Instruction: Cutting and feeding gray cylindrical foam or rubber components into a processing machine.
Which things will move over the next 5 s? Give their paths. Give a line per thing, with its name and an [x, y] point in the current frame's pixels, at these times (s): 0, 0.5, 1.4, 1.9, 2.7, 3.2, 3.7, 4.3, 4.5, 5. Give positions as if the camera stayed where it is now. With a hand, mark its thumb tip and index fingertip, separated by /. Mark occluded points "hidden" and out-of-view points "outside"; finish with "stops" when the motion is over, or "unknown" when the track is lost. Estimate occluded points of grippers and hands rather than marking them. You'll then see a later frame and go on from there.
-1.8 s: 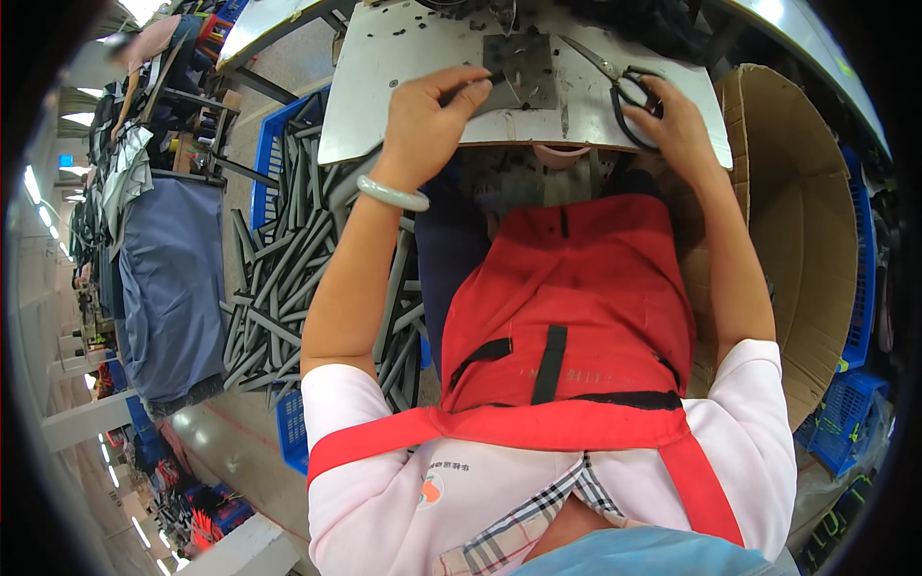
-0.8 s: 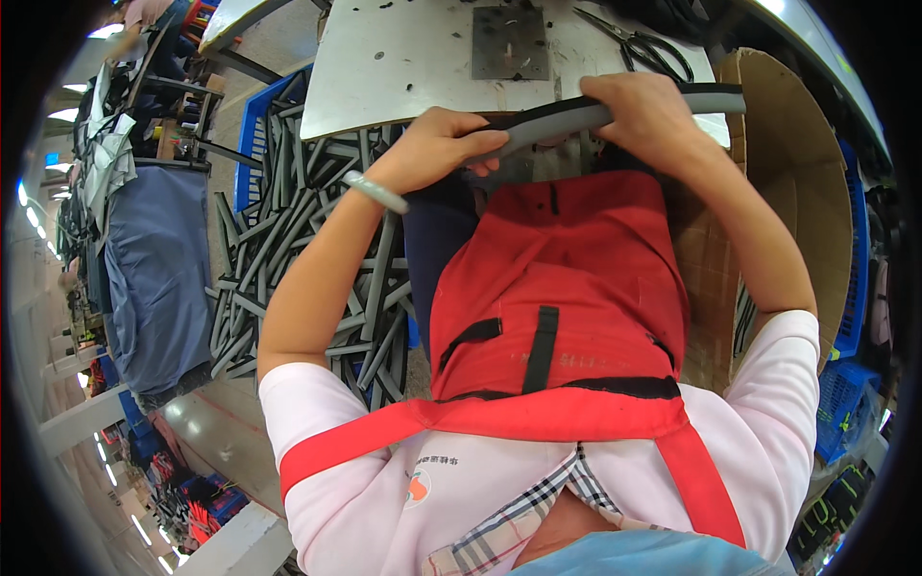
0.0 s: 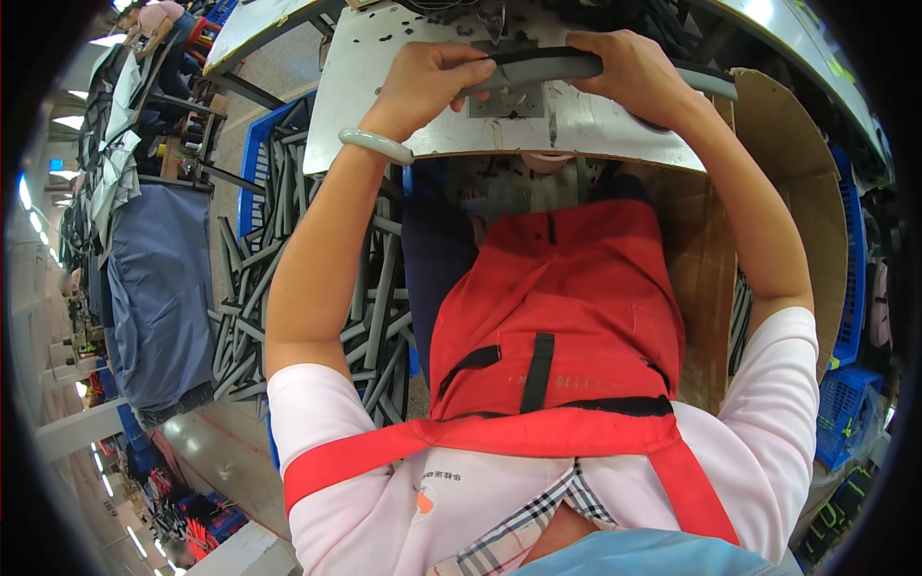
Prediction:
bunch of gray tubes with black edging: [605, 65] [598, 40] [616, 86] [612, 55] [559, 179] [627, 106] [609, 54] [599, 26] [616, 25] [553, 156]
left hand: [493, 66]/[491, 68] [477, 46]/[480, 44] [485, 85]/[492, 115] [487, 68]/[477, 61] [569, 82]/[560, 96] [473, 136]/[471, 141] [468, 67]/[466, 67] [464, 45]/[470, 44] [435, 33]/[445, 34] [497, 102]/[500, 110]
right hand: [575, 79]/[570, 41] [577, 65]/[560, 23] [602, 95]/[600, 57] [591, 68]/[588, 24] [483, 223]/[480, 211] [616, 126]/[607, 68] [605, 80]/[604, 26] [600, 61]/[599, 32] [621, 54]/[624, 21] [534, 154]/[517, 132]

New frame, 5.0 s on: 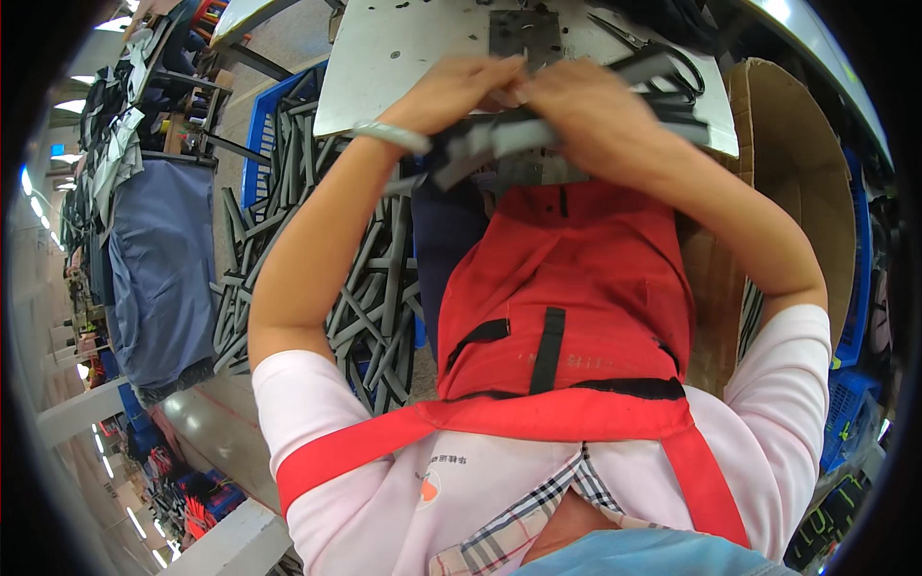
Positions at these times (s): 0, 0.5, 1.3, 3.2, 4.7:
bunch of gray tubes with black edging: [576, 122] [671, 41] [695, 11] [687, 37] [720, 309]
left hand: [522, 64]/[524, 74] [482, 42]/[477, 37] outside [484, 15]/[486, 16] [476, 109]/[475, 115]
right hand: [556, 120]/[540, 97] [655, 60]/[651, 6] [717, 53]/[687, 1] [657, 49]/[653, 31] [693, 294]/[691, 300]

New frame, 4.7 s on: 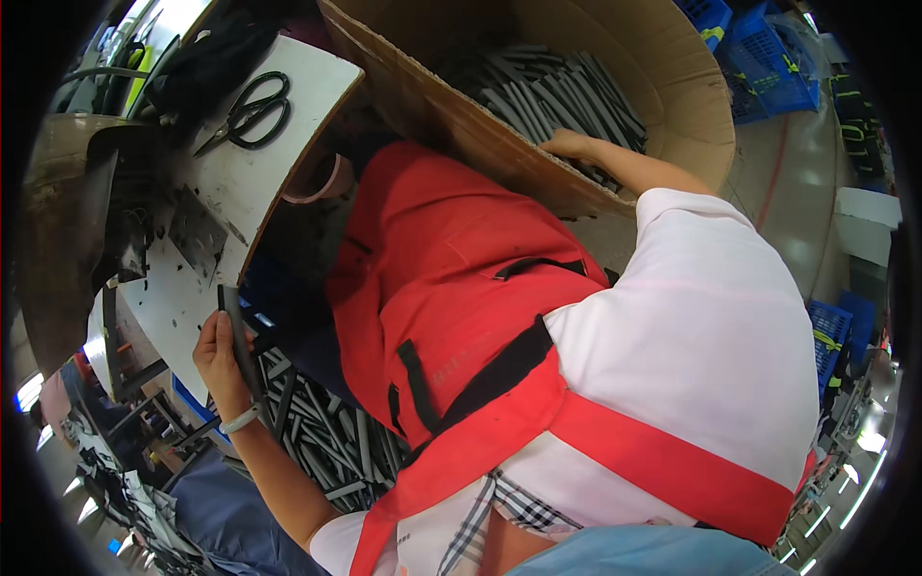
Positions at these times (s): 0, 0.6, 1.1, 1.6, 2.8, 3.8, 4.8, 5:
bunch of gray tubes with black edging: [562, 138] [561, 131] [538, 122] [538, 122] hidden hidden hidden hidden
bunch of gray tubes with black edging: [245, 353] [273, 363] [290, 335] [364, 205] [196, 172] [266, 274] [191, 163] [186, 163]
left hand: [220, 315]/[230, 309] [245, 307]/[251, 298] [257, 296]/[255, 286] [322, 322]/[321, 313] [169, 272]/[174, 260] [203, 235]/[204, 227] [167, 268]/[171, 257] [163, 264]/[166, 252]
right hand: [533, 154]/[543, 156] [535, 149]/[536, 135] [494, 90]/[488, 78] [358, 204]/[370, 223] [202, 207]/[174, 196] [274, 335]/[268, 334] [202, 191]/[168, 159] [195, 191]/[171, 157]

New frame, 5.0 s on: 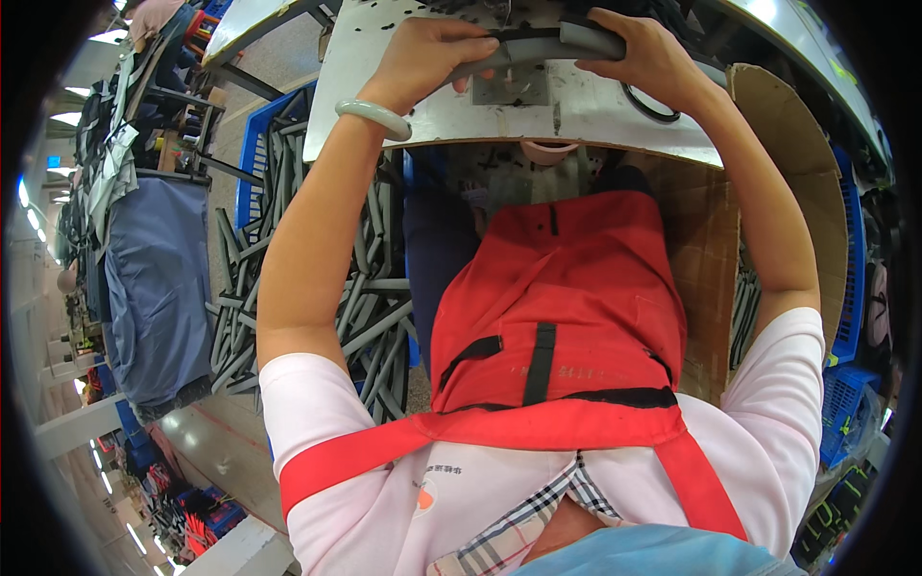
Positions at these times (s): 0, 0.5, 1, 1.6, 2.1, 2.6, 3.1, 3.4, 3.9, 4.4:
bunch of gray tubes with black edging: [612, 45] [600, 34] [618, 46] [613, 112] [646, 56] [642, 32] [621, 57] [564, 188] [656, 76] [660, 47]
left hand: [494, 47]/[492, 43] [488, 29]/[494, 36] [469, 33]/[470, 41] [469, 171]/[469, 181] [492, 66]/[485, 60] [490, 33]/[489, 44] [472, 41]/[473, 45] [562, 109]/[556, 108] [487, 82]/[485, 78] [480, 46]/[480, 44]
right hand: [587, 62]/[595, 20] [590, 57]/[603, 12] [606, 73]/[604, 27] [613, 131]/[587, 83] [639, 80]/[639, 27] [663, 77]/[639, 6] [636, 88]/[624, 44] [516, 199]/[510, 188] [644, 93]/[655, 40] [642, 74]/[653, 43]

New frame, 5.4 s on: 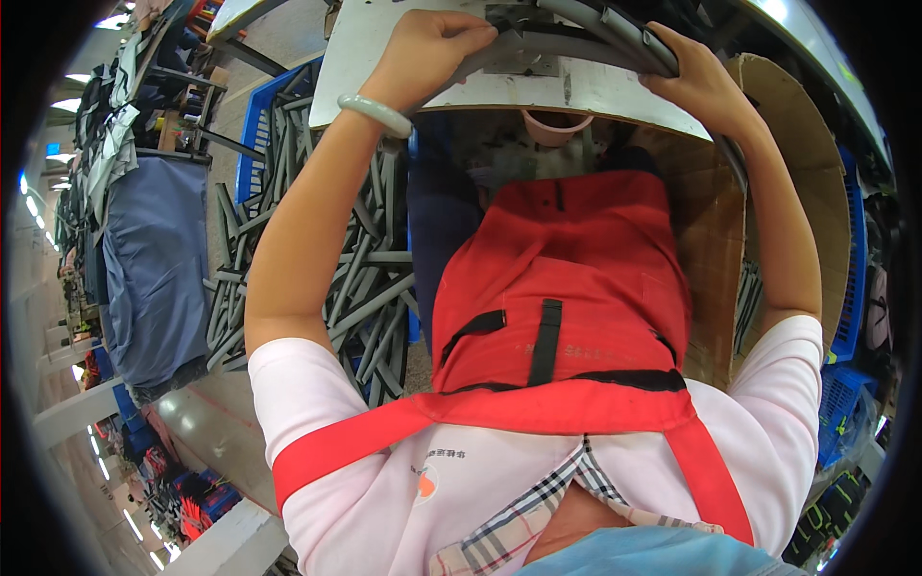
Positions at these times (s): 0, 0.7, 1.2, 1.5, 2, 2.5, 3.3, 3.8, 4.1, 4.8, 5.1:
bunch of gray tubes with black edging: [651, 53] [625, 100] [561, 211] [533, 207] [536, 204] [545, 207] [531, 231] [529, 233] [529, 235] [592, 162] [684, 81]
left hand: [492, 38]/[489, 36] [489, 49]/[481, 42] [525, 88]/[516, 85] [565, 86]/[561, 87] [566, 91]/[570, 105] [588, 127]/[590, 122] [582, 136]/[585, 138] [578, 140]/[582, 140] [580, 144]/[581, 145] [483, 198]/[486, 197] [511, 88]/[510, 84]
right hand: [646, 75]/[646, 23] [623, 109]/[617, 66] [548, 206]/[531, 189] [483, 236]/[478, 220] [485, 231]/[479, 218] [486, 234]/[481, 223] [496, 249]/[476, 240] [498, 251]/[479, 241] [497, 255]/[481, 244] [612, 178]/[590, 138] [671, 111]/[663, 72]

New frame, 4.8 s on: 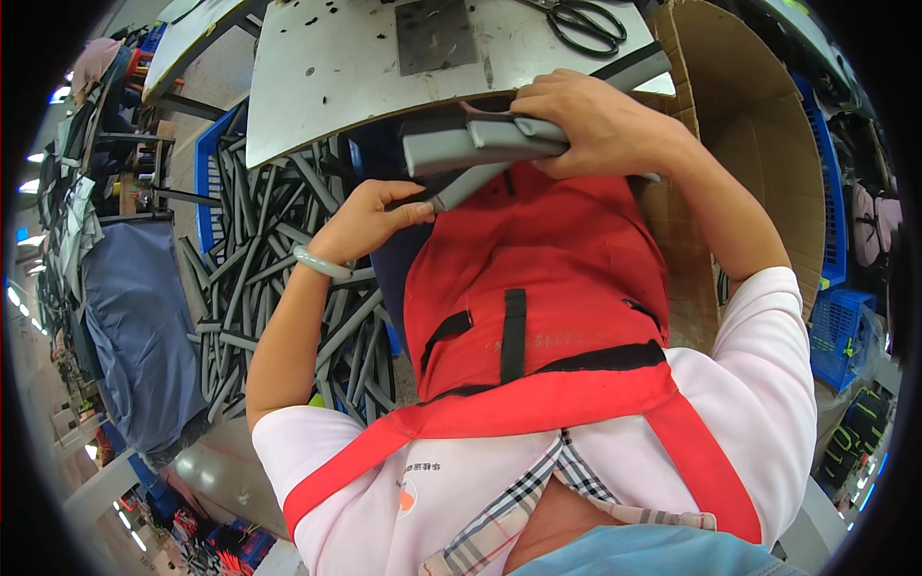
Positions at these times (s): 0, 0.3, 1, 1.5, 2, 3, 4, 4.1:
bunch of gray tubes with black edging: [533, 141] [612, 38] outside [616, 20] [647, 74] [530, 102] [540, 120] [540, 120]
left hand: [430, 199]/[435, 197] [431, 84]/[433, 79] [411, 15]/[410, 14] [368, 1]/outside [520, 126]/[509, 106] [521, 137]/[522, 129] [530, 162]/[531, 160] [531, 163]/[532, 161]
right hand: [556, 153]/[526, 117] [604, 71]/[590, 34] [566, 14]/outside [588, 3]/outside [776, 20]/[768, 18] [643, 36]/[642, 37] [646, 52]/[638, 49] [646, 52]/[638, 49]

